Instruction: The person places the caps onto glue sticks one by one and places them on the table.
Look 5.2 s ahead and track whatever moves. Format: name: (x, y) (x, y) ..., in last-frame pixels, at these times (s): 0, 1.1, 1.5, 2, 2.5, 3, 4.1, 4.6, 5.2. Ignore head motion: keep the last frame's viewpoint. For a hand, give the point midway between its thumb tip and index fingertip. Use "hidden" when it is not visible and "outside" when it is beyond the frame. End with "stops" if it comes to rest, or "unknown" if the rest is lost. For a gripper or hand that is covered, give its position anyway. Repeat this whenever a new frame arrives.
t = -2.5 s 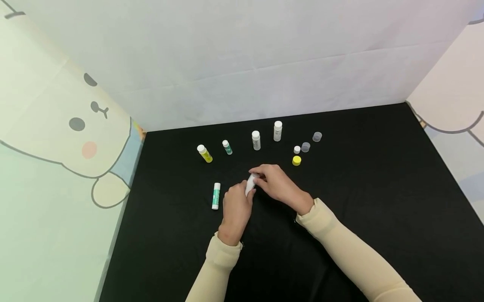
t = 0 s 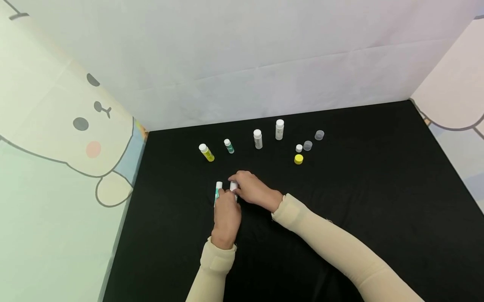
left hand: (233, 202) (233, 202) (233, 202) (233, 201) (232, 189) (223, 179) (203, 169) (200, 166) (200, 160)
right hand: (231, 187) (229, 187) (230, 187) (229, 187) (235, 182) (244, 174) (277, 157) (287, 154) (296, 152)

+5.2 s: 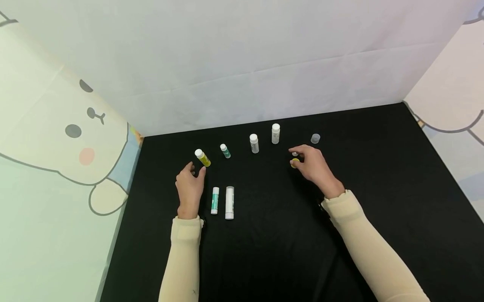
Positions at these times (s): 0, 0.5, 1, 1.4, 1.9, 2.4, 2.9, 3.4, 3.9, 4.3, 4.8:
yellow glue stick: (203, 158) (203, 158) (203, 157) (203, 157) (202, 157) (201, 158) (200, 159) (201, 162) (205, 163) (209, 163) (216, 166)
left hand: (196, 165) (197, 161) (199, 158) (200, 157) (201, 158) (201, 159) (200, 160) (201, 162) (205, 163) (210, 165) (218, 167)

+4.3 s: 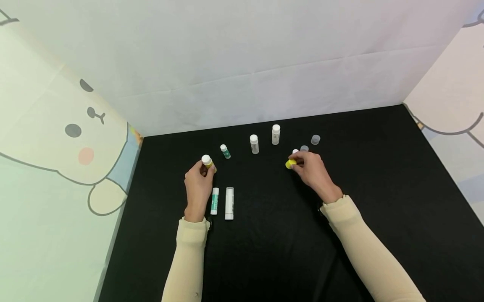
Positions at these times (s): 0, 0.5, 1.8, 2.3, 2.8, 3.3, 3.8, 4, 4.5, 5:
yellow glue stick: (209, 164) (216, 166) (245, 179) (250, 183) (253, 185) (255, 187) stops
yellow cap: (290, 164) (289, 164) (282, 164) (278, 165) (274, 167) (269, 169) (265, 174) (263, 175) (262, 177) (261, 180)
left hand: (210, 165) (218, 168) (248, 181) (253, 185) (257, 187) (258, 189) (260, 191) stops
right hand: (293, 163) (291, 163) (284, 163) (280, 163) (276, 165) (271, 167) (266, 173) (265, 174) (264, 176) (262, 179)

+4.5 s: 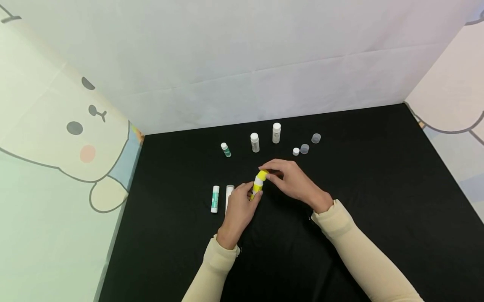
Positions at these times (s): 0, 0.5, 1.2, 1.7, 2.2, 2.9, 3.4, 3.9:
yellow glue stick: (256, 188) (257, 189) (258, 190) (258, 191) (258, 193) (257, 195) stops
yellow cap: (262, 175) (261, 178) (261, 182) (261, 184) (261, 187) (260, 188) stops
left hand: (260, 190) (261, 191) (263, 194) (263, 197) (263, 198) (260, 196) (261, 201) (263, 200)
right hand: (264, 174) (262, 177) (261, 181) (261, 183) (261, 186) (261, 188) stops

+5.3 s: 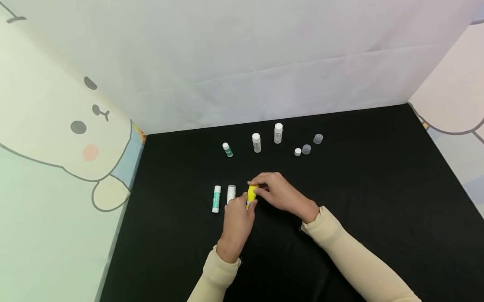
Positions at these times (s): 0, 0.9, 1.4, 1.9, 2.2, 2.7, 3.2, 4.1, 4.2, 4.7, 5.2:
left hand: (254, 201) (247, 204) (247, 206) (247, 206) (247, 206) (247, 205) (247, 205) (239, 189) (237, 186) (226, 178) (218, 171)
right hand: (252, 189) (244, 191) (244, 190) (243, 189) (243, 191) (242, 191) (242, 191) (250, 183) (253, 181) (263, 174) (274, 167)

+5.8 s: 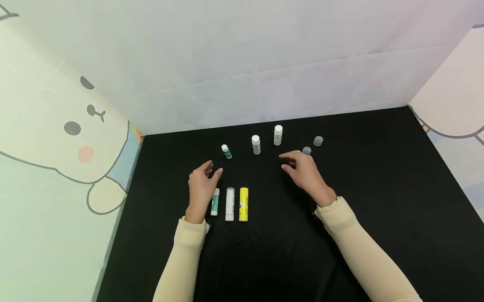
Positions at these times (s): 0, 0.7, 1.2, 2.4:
left hand: (215, 166) (214, 159) (217, 156) (222, 151)
right hand: (283, 162) (291, 155) (294, 153) (298, 152)

